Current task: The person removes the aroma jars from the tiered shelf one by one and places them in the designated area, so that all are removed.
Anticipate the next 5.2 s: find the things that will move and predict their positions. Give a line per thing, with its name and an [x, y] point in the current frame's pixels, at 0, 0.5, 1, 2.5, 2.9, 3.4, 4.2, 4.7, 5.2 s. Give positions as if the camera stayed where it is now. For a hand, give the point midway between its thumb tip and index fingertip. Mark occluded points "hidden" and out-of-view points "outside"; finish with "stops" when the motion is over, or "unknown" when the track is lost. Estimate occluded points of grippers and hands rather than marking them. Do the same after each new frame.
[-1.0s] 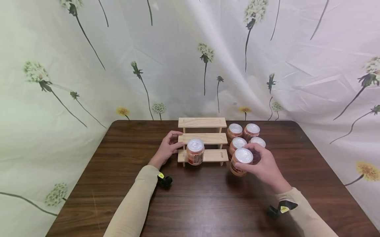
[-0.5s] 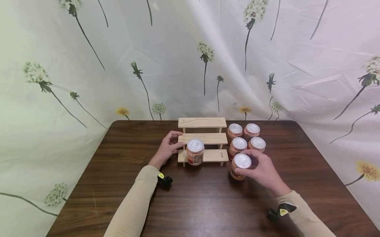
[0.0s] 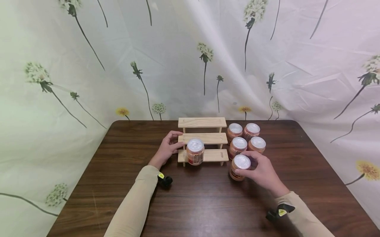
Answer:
right hand: [230, 162] [231, 161] [232, 162] [205, 151] [195, 147] [186, 146] [184, 147] [186, 148] [189, 149]

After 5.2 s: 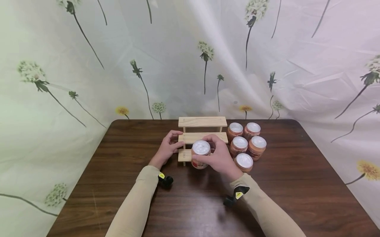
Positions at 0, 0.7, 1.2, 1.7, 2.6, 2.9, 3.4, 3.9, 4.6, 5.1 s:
orange aroma jar with white lid: [201, 155] [218, 150] [236, 145] [254, 147] [270, 155] [270, 157] [265, 163] [262, 165] stops
right hand: [190, 149] [208, 144] [226, 139] [245, 140] [260, 148] [260, 150] [255, 156] [253, 159] stops

